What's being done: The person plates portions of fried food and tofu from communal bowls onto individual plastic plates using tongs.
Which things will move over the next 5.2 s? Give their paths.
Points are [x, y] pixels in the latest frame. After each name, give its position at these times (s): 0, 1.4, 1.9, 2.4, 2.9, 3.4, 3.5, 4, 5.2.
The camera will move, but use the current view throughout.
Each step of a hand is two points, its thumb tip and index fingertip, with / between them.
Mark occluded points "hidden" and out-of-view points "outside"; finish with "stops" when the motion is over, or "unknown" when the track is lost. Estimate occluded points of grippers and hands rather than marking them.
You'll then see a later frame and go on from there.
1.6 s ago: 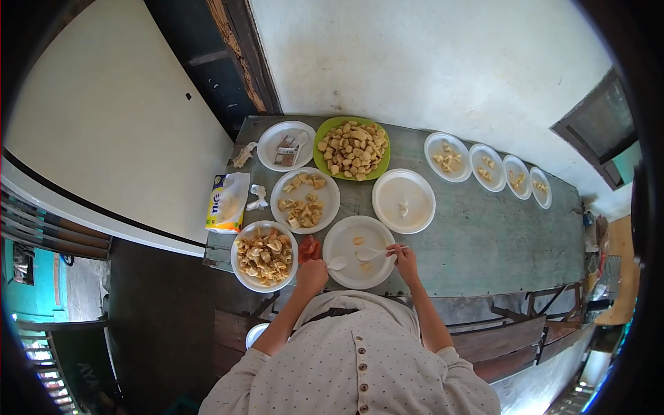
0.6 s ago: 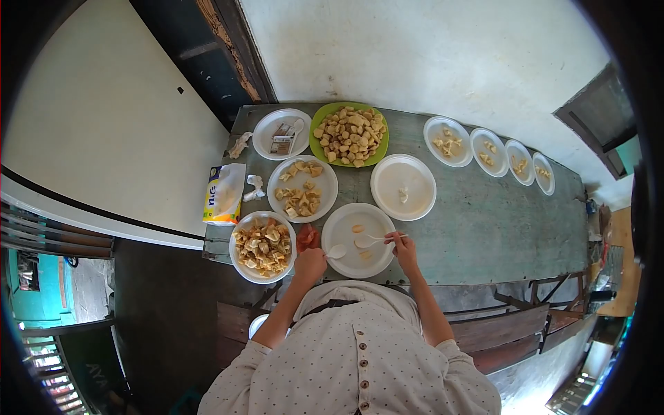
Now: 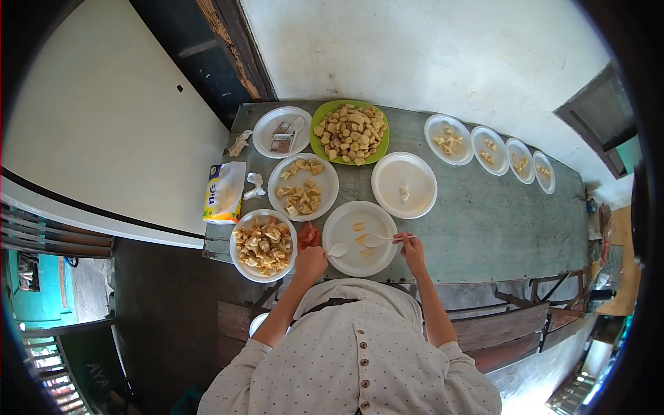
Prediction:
white plastic spoon: [331, 252] [334, 262] [335, 262] [335, 261] [335, 261] [335, 261] [336, 261] [335, 261] [321, 225]
white plastic spoon: [386, 240] [390, 241] [380, 252] [389, 250] [390, 248] [393, 245] [381, 252] [384, 253] [395, 221]
left hand: [326, 256]/[324, 256] [331, 267]/[329, 270] [332, 267]/[328, 271] [332, 266]/[329, 270] [332, 266]/[329, 269] [332, 266]/[328, 269] [332, 265]/[329, 269] [332, 264]/[328, 269] [318, 230]/[315, 228]
right hand: [405, 232]/[396, 238] [414, 236]/[404, 239] [402, 244]/[392, 249] [408, 243]/[400, 247] [408, 241]/[400, 246] [411, 241]/[402, 245] [401, 245]/[393, 250] [405, 244]/[397, 249] [410, 226]/[400, 222]

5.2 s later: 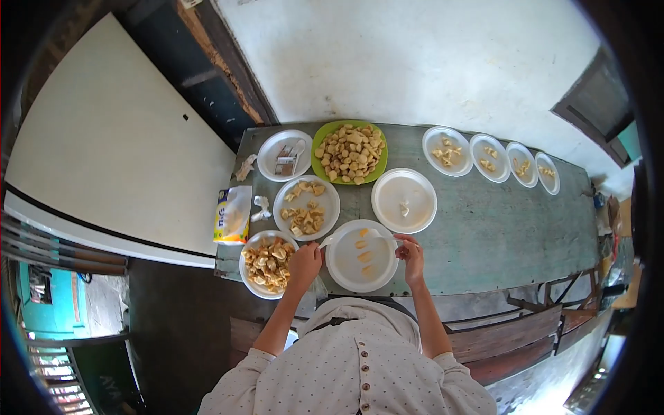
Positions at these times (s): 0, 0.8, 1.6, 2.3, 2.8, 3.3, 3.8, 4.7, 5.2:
white plastic spoon: [323, 244] [310, 226] [353, 271] [355, 277] [356, 280] [358, 277] [362, 273] [358, 282] [356, 282]
white plastic spoon: [392, 238] [378, 212] [387, 259] [380, 275] stops
left hand: [319, 249]/[317, 247] [304, 233]/[305, 232] [348, 278]/[347, 277] [351, 284]/[351, 285] [353, 286]/[353, 289] [356, 283]/[354, 285] [358, 281]/[355, 282] [355, 289]/[355, 292] [353, 288]/[354, 291]
right hand: [407, 241]/[397, 238] [393, 202]/[378, 201] [408, 251]/[396, 259] [397, 262]/[387, 272] [397, 266]/[388, 275] stops

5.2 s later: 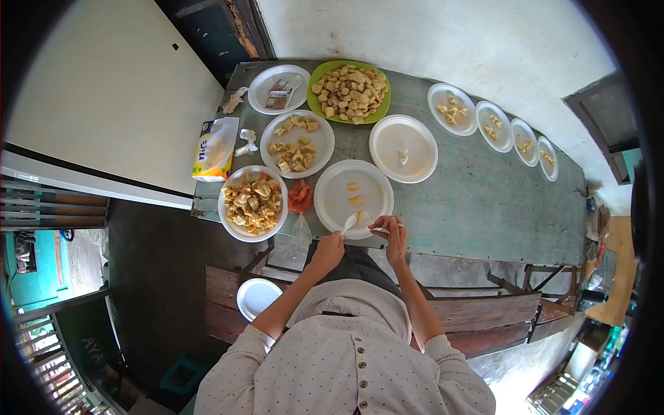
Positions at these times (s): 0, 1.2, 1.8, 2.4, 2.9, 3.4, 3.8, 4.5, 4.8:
white plastic spoon: [345, 228] [334, 223] [338, 224] [337, 224] [339, 222] [337, 220] [337, 217] [325, 192] [297, 170]
white plastic spoon: [375, 226] [381, 215] [388, 209] [375, 215] [387, 213] [392, 212] [386, 213] [392, 191] [359, 162]
left hand: [342, 235]/[343, 238] [330, 232]/[330, 232] [334, 234]/[334, 234] [333, 234]/[333, 234] [334, 233]/[333, 232] [331, 231]/[331, 232] [332, 229]/[331, 230] [320, 202]/[321, 202] [294, 182]/[295, 183]
right hand: [395, 217]/[384, 226] [406, 204]/[395, 212] [411, 202]/[401, 209] [404, 206]/[393, 213] [409, 209]/[398, 215] [413, 208]/[403, 214] [406, 204]/[398, 211] [415, 188]/[404, 194] [381, 166]/[372, 169]

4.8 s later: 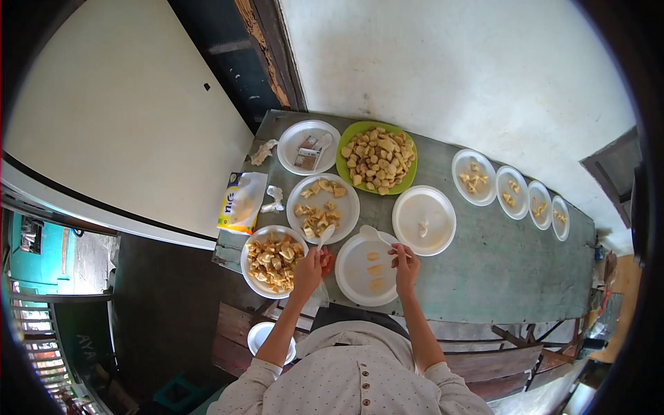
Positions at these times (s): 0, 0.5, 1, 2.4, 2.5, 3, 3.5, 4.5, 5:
white plastic spoon: [323, 241] [311, 210] [311, 205] [350, 264] [350, 264] [351, 255] [309, 216] [327, 254] [362, 270]
white plastic spoon: [382, 240] [356, 208] [349, 207] [389, 262] [388, 262] [391, 256] [356, 224] stops
left hand: [319, 253]/[320, 252] [309, 222]/[306, 216] [307, 213]/[305, 209] [344, 269]/[343, 267] [344, 269]/[343, 267] [343, 261]/[343, 259] [305, 228]/[304, 223] [330, 261]/[333, 251] [346, 278]/[354, 270]
right hand: [402, 246]/[393, 246] [370, 214]/[365, 211] [363, 210]/[356, 208] [402, 269]/[395, 264] [402, 270]/[396, 265] [403, 263]/[398, 257] [376, 232]/[369, 228] [366, 259]/[366, 243] [423, 236]/[427, 225]

